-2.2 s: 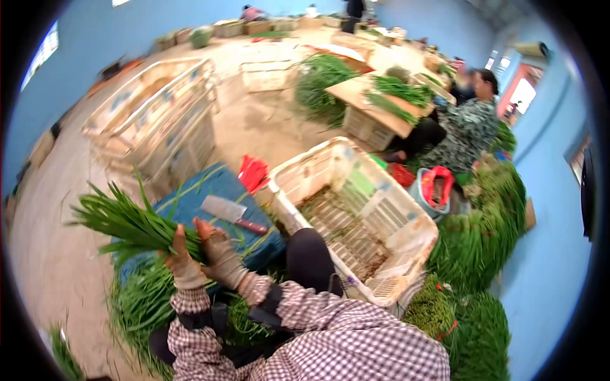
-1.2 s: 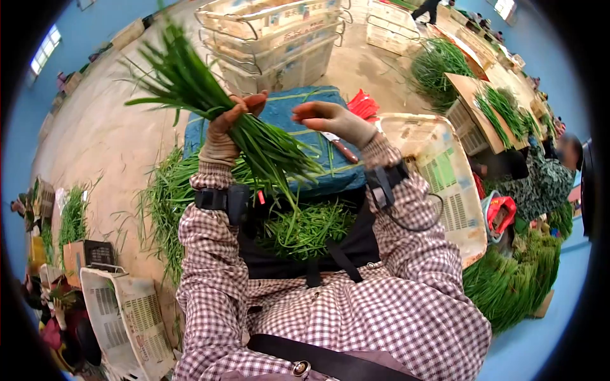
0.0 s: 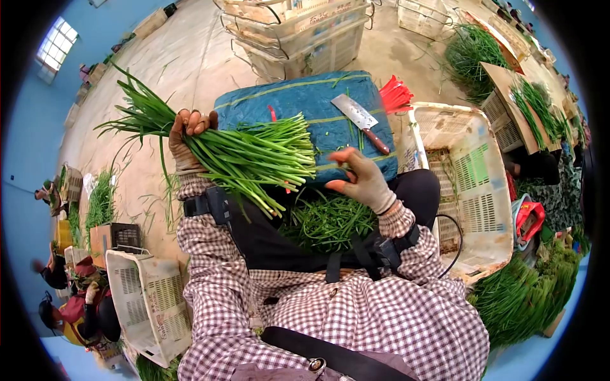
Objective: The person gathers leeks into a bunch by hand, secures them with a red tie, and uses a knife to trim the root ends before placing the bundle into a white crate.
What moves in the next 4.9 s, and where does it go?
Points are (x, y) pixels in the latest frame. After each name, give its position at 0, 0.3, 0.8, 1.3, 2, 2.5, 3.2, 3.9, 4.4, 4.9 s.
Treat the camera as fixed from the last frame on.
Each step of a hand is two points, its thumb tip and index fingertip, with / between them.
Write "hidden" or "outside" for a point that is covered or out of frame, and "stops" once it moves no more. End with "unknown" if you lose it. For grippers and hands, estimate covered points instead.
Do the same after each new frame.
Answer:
bunch of green leeks: (214, 145) (214, 139) (212, 126) (214, 125) (231, 139) (237, 145) (244, 152) (234, 157) (222, 150) (216, 143)
left hand: (179, 113)/(184, 123) (188, 108)/(195, 117) (188, 95)/(194, 104) (183, 96)/(189, 104) (177, 117)/(184, 124) (185, 124)/(189, 133) (200, 132)/(203, 136) (187, 131)/(194, 142) (182, 122)/(189, 128) (188, 121)/(198, 127)
right hand: (328, 183)/(332, 160) (288, 195)/(284, 186) (303, 189)/(310, 178) (324, 205)/(328, 203) (308, 198)/(303, 199) (307, 131)/(305, 127) (321, 141)/(323, 136) (343, 137)/(338, 128) (314, 192)/(320, 177) (296, 196)/(304, 191)

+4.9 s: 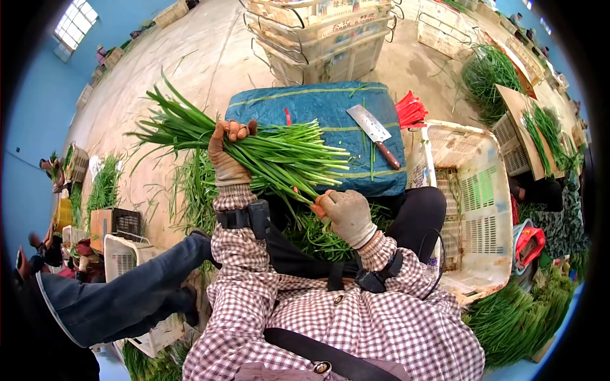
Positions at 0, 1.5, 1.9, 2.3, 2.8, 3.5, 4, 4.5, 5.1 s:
bunch of green leeks: (243, 148) (217, 213) (212, 247) (235, 268) (274, 276) (196, 207) (196, 132) (220, 108) (229, 142)
left hand: (217, 122)/(226, 129) (189, 242)/(202, 231) (192, 288)/(202, 273) (226, 310)/(233, 297) (246, 332)/(253, 323) (120, 270)/(123, 256) (195, 108)/(203, 118) (244, 89)/(254, 103) (211, 117)/(217, 127)
right hand: (316, 206)/(323, 202) (332, 203)/(333, 178) (357, 205)/(355, 199) (324, 219)/(316, 216) (333, 193)/(330, 188) (366, 186)/(364, 175) (315, 191)/(330, 121) (295, 165)/(323, 106) (289, 177)/(280, 151)

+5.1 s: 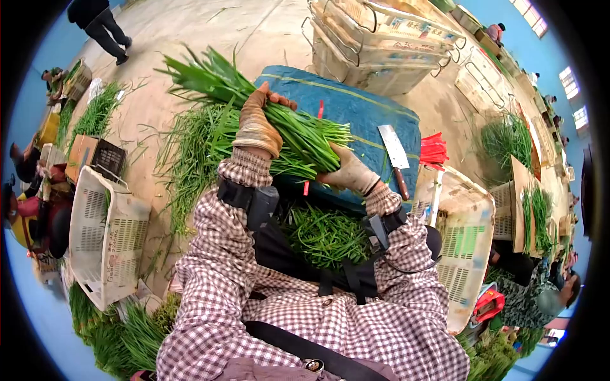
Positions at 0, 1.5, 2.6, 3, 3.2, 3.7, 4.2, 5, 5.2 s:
bunch of green leeks: (272, 114) (285, 137) (290, 139) (291, 138) (289, 139) (286, 142) stops
left hand: (264, 79)/(267, 92) (290, 125)/(294, 114) (315, 161)/(323, 121) stops
right hand: (319, 175)/(317, 144) (347, 131)/(350, 115) (368, 144)/(367, 143) (400, 150)/(398, 145) (364, 148)/(363, 145) (400, 169)/(396, 165) (335, 163)/(338, 170) (417, 203)/(414, 202) (362, 252)/(358, 248)

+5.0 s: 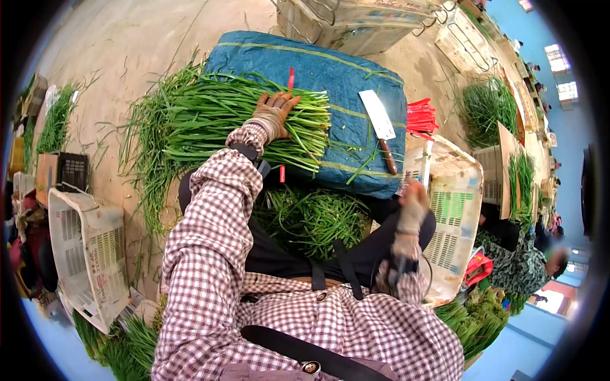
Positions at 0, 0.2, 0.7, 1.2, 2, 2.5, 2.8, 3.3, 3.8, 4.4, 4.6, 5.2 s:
bunch of green leeks: (253, 122) (252, 122) (253, 122) (257, 118) (259, 114) (253, 115) (243, 112) (248, 109) (248, 119) (243, 114) (248, 108) (252, 112)
red tie strip: (291, 78) (291, 78) (291, 78) (284, 169) (296, 79) (296, 79) (293, 81) (291, 87) (290, 90) (283, 135) (277, 135) (285, 133)
left hand: (290, 133)/(296, 95) (289, 134)/(296, 95) (286, 133)/(296, 97) (287, 140)/(299, 97) (279, 141)/(291, 100) (284, 141)/(290, 100) (285, 138)/(290, 101) (289, 135)/(291, 90) (284, 130)/(285, 99) (281, 128)/(292, 105) (283, 130)/(294, 104) (291, 143)/(297, 105)
right hand: (409, 182)/(405, 179) (352, 240)/(347, 234) (343, 180)/(336, 182) (284, 172)/(282, 179) (314, 104)/(317, 106) (318, 110)/(318, 106) (295, 84)/(298, 86) (294, 101)/(295, 103) (290, 83)/(289, 88) (287, 129)/(293, 115) (301, 147)/(310, 103) (315, 138)/(308, 111)

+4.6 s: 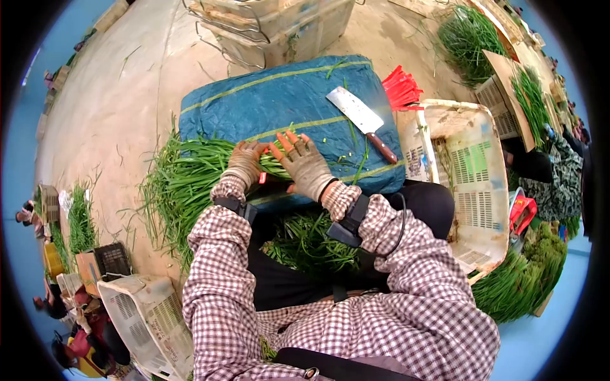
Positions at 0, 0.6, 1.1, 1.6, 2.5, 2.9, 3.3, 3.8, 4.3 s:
bunch of green leeks: (224, 169) (231, 168) (230, 169) (228, 171) (224, 172) (226, 175) (221, 179) stops
red tie strip: (263, 177) (270, 173) (266, 171) (271, 168) (271, 162) (273, 165) (273, 158) (270, 174) (271, 170)
left hand: (267, 170)/(266, 142) (278, 179)/(269, 140) (273, 167)/(266, 138) (277, 174)/(265, 138) (272, 168)/(264, 140) (276, 174)/(262, 140) (278, 176)/(256, 137) (275, 180)/(257, 146) (274, 177)/(265, 156)
right hand: (285, 183)/(273, 140) (300, 164)/(282, 142) (270, 182)/(269, 165) (282, 167)/(285, 159) (266, 156)/(270, 154) (259, 140)/(260, 132) (267, 149)/(265, 144) (260, 161)/(262, 158) (270, 164)/(265, 153)

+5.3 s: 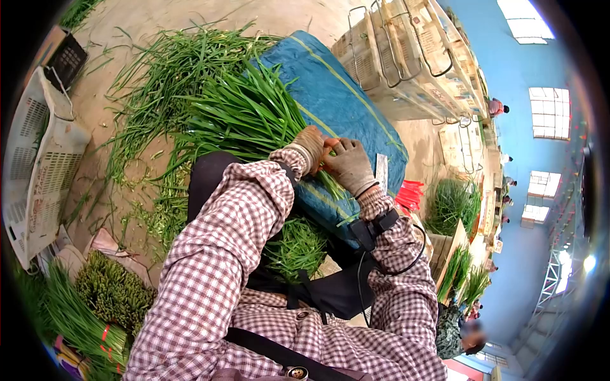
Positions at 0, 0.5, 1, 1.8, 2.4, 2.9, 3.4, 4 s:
bunch of green leeks: (262, 124) (267, 123) (268, 121) (379, 102) (401, 140) (405, 213) (493, 171) (311, 132)
red tie strip: (326, 152) (325, 162) (323, 168) (409, 163) (422, 178) (406, 202) hidden hidden
left hand: (313, 171)/(317, 147) (312, 172)/(322, 142) (320, 175)/(331, 142) (402, 269)/(404, 241) (370, 261)/(385, 243) (395, 200)/(408, 167) (506, 196)/(495, 129) (326, 176)/(353, 141)
right hand: (326, 164)/(325, 151) (328, 158)/(337, 152) (326, 159)/(330, 157) (424, 151)/(422, 152) (446, 171)/(444, 171) (427, 206)/(432, 201) (417, 166)/(434, 148) (374, 207)/(378, 206)

